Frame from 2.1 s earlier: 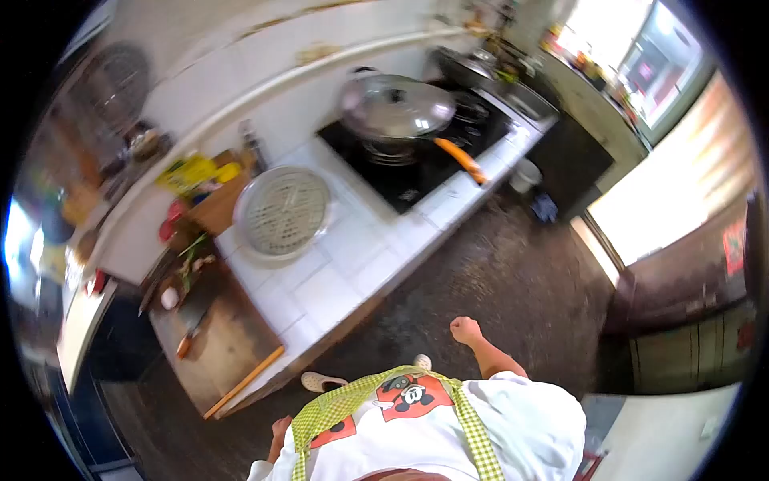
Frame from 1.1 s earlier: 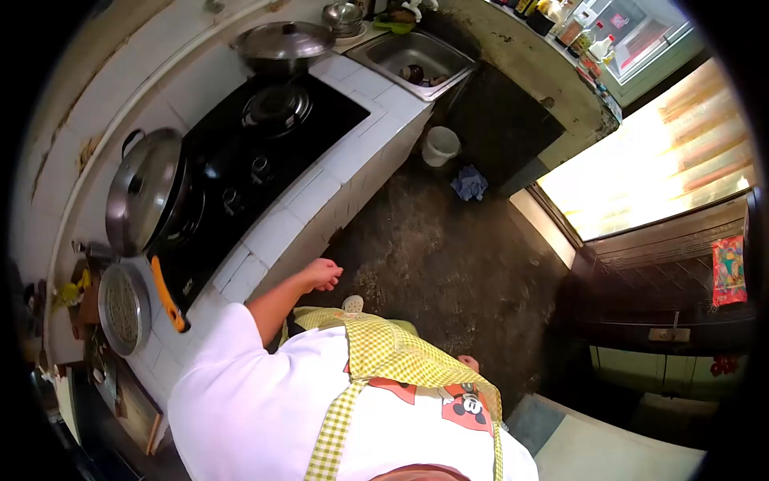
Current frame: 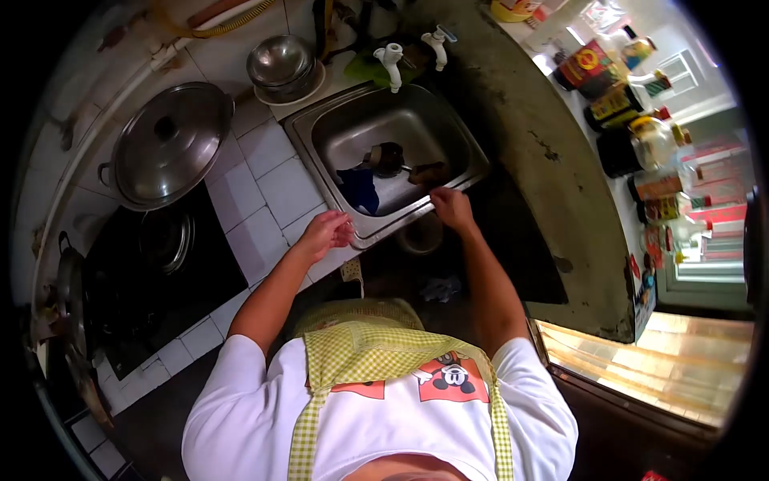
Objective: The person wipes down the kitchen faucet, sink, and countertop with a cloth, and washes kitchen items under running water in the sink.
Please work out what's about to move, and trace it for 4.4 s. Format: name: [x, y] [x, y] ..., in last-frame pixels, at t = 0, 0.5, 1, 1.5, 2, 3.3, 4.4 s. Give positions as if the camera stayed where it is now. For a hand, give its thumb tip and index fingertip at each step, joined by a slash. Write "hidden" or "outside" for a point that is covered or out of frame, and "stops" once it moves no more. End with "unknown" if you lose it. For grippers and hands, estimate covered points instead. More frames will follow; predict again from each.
blue cloth: [358, 189] [358, 189] [358, 189] [358, 189] [358, 200] [394, 105] [382, 144]
green plastic tray: [379, 67] [379, 67] [379, 67] [381, 93] [328, 154] [365, 177] [365, 177]
tan scrubbing cloth: hidden [408, 45] [408, 45] [408, 76] [354, 126] [388, 185] [388, 185]
long brown loofah scrubber: [428, 173] [424, 174] [403, 145] [423, 146] [429, 154] stops
dark green scouring pad: hidden hidden [376, 56] [377, 77] [316, 133] hidden hidden
steel wool scrubber: hidden hidden hidden [394, 74] [322, 127] hidden hidden
left hand: [345, 216]/[350, 222] [360, 167]/[362, 173] [378, 114]/[372, 124] [369, 112]/[368, 114] [320, 184]/[320, 182] [375, 93]/[387, 102] [371, 122]/[377, 127]
right hand: [435, 199]/[434, 196] [425, 166]/[425, 165] [413, 146]/[410, 140] [433, 155]/[428, 149] [364, 197]/[353, 195] [395, 99]/[393, 93] [380, 112]/[384, 114]

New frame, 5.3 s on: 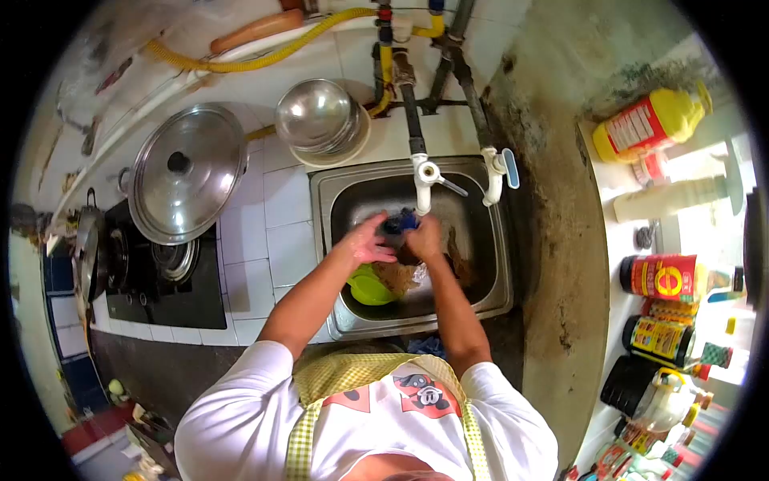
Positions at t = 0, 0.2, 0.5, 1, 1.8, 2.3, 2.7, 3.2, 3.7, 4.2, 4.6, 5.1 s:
blue cloth: [401, 222] [391, 245] [415, 251] [427, 254] [400, 257] [424, 279] [415, 252] [443, 267] [445, 258] [440, 121] [461, 118] [484, 162]
faucet lever handle: [453, 186] [453, 186] [453, 186] [453, 186] [434, 201] stops
left hand: [385, 211]/[385, 223] [394, 222]/[401, 231] [411, 228]/[418, 232] [426, 275]/[426, 234] [406, 279]/[400, 270] [409, 272]/[406, 262] [413, 246]/[423, 247] [412, 254]/[399, 258] [444, 243]/[451, 246] [372, 263]/[372, 261] [387, 262]/[388, 262] [372, 275]/[375, 277]
right hand: [408, 230]/[414, 219] [386, 262]/[394, 256] [426, 230]/[420, 226] [428, 225]/[426, 213] [439, 235]/[445, 211] [434, 274]/[437, 267] [428, 287]/[439, 273] [478, 266]/[474, 260] [458, 257]/[456, 247] [443, 123]/[449, 112] [458, 112]/[467, 106] [472, 165]/[481, 159]

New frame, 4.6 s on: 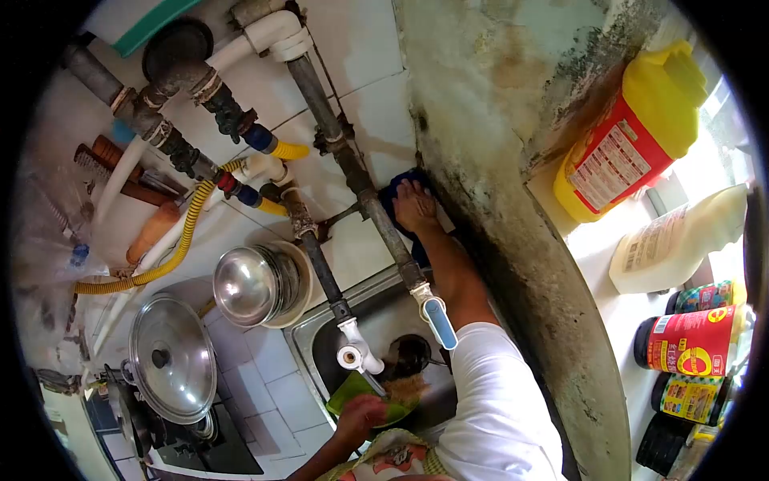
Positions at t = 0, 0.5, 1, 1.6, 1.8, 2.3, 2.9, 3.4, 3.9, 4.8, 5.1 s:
blue cloth: [405, 202] [446, 244] [426, 237] [317, 337] [320, 358] [317, 366] [352, 288] [358, 257] [382, 238] [419, 200] [439, 221]
left hand: [373, 403]/[377, 398] [364, 419]/[370, 416] [371, 423]/[376, 423] [346, 430]/[351, 430] [349, 431]/[353, 431] [347, 428]/[351, 428] [354, 422]/[359, 421] [363, 422]/[368, 422] [362, 419]/[368, 420] [362, 426]/[365, 426] [360, 425]/[366, 427]
right hand: [398, 199]/[405, 184] [434, 254]/[443, 241] [420, 234]/[429, 214] [305, 352]/[298, 338] [314, 368]/[304, 364] [313, 381]/[302, 377] [347, 279]/[340, 270] [363, 231]/[357, 218] [390, 211]/[390, 197] [393, 202]/[398, 186] [426, 227]/[436, 209]

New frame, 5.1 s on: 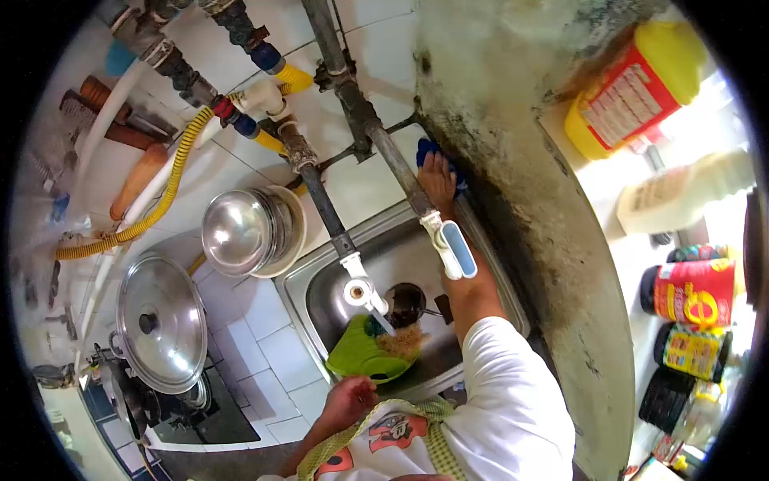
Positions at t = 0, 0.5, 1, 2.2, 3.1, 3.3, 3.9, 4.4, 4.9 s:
blue cloth: [437, 165] [427, 214] [352, 324] [478, 307] [380, 306] [394, 303] [379, 309] [402, 344] [416, 326]
faucet lever handle: [380, 319] [380, 319] [382, 315] [395, 290] stops
left hand: [359, 378]/[366, 380] [353, 387]/[361, 389] [394, 329]/[391, 299] [374, 345]/[370, 333] [358, 288]/[366, 289] [362, 293]/[362, 291] [363, 299]/[377, 303] [409, 334]/[404, 318] [407, 346]/[403, 313]
right hand: [424, 170]/[434, 153] [419, 218]/[419, 206] [364, 279]/[361, 274] [489, 318]/[490, 307] [397, 311]/[397, 299] [422, 305]/[417, 278] [378, 330]/[376, 316] [406, 314]/[398, 304] [416, 280]/[416, 276]

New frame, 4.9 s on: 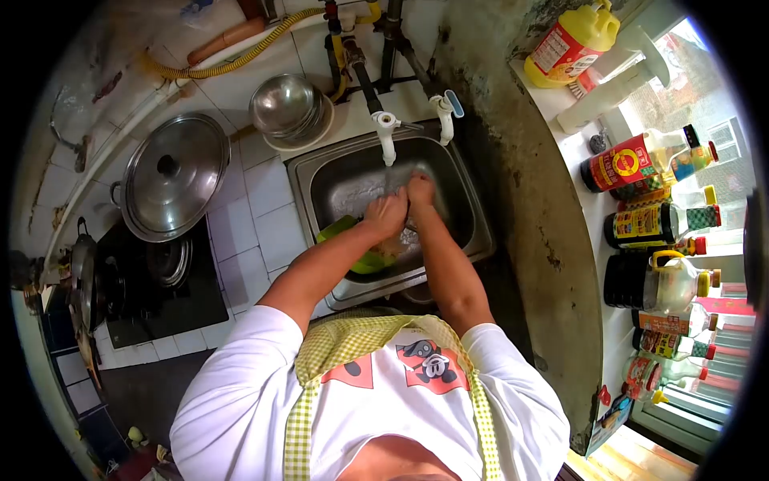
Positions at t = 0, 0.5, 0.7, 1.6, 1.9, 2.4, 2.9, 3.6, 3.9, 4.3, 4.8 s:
blue cloth: [405, 207] [401, 216] [405, 214] [420, 244] [447, 106] [429, 99] [425, 108] [384, 147] [439, 153] [477, 223] [329, 212]
left hand: [397, 217]/[399, 186] [388, 199]/[410, 209] [406, 215]/[410, 200] [401, 226]/[399, 234] [392, 239]/[397, 246] [386, 247]/[393, 250] [388, 242]/[393, 249] [381, 245]/[384, 248] [379, 248]/[383, 251] [372, 249]/[377, 252] [337, 211]/[333, 195]
right hand: [411, 172]/[410, 172] [414, 179]/[407, 174] [425, 161]/[413, 173] [437, 206]/[433, 208] [444, 104]/[448, 97] [418, 92]/[428, 75] [414, 87]/[419, 77] [382, 150]/[377, 145] [443, 146]/[444, 136] [477, 228]/[480, 213] [402, 205]/[404, 209]

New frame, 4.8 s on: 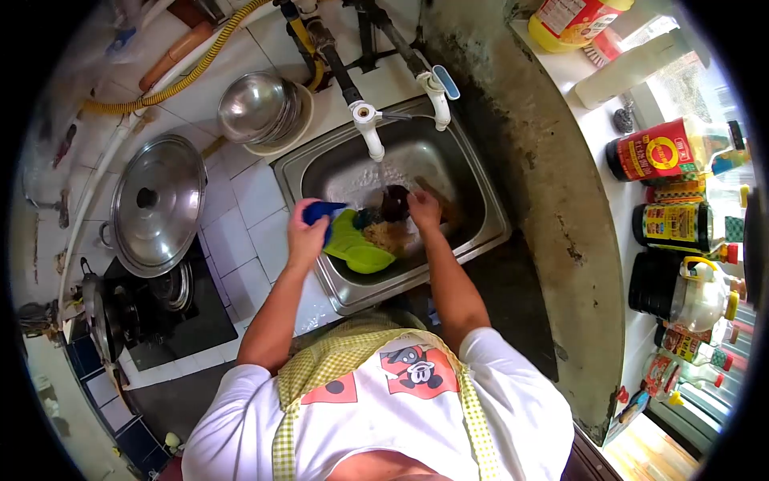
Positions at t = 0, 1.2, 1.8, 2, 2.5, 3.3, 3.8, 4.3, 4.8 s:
blue cloth: [321, 218] [277, 228] stops
green plastic tray: [358, 244] [349, 216] [367, 226] [372, 231] [360, 229] [357, 214] [361, 220] [351, 201] [379, 201]
tan scrubbing cloth: [387, 236] [420, 196] [366, 206] [393, 199] [394, 199] [370, 219] [361, 217] [389, 222] [403, 223]
dark metal ladle: [395, 202] [409, 175] stops
left hand: [328, 218]/[320, 201] [345, 212]/[340, 195] [352, 227]/[346, 202] [363, 230]/[360, 206] [345, 220]/[339, 206] [352, 205]/[344, 191] [352, 208]/[343, 195] [352, 188]/[326, 184] [376, 180]/[359, 173]
right hand: [403, 195]/[406, 198] [437, 206]/[433, 194] [368, 227]/[360, 214] [392, 214]/[384, 202] [398, 201]/[400, 195] [370, 218]/[369, 210] [356, 221]/[353, 218] [382, 240]/[384, 218] [388, 222]/[395, 212]

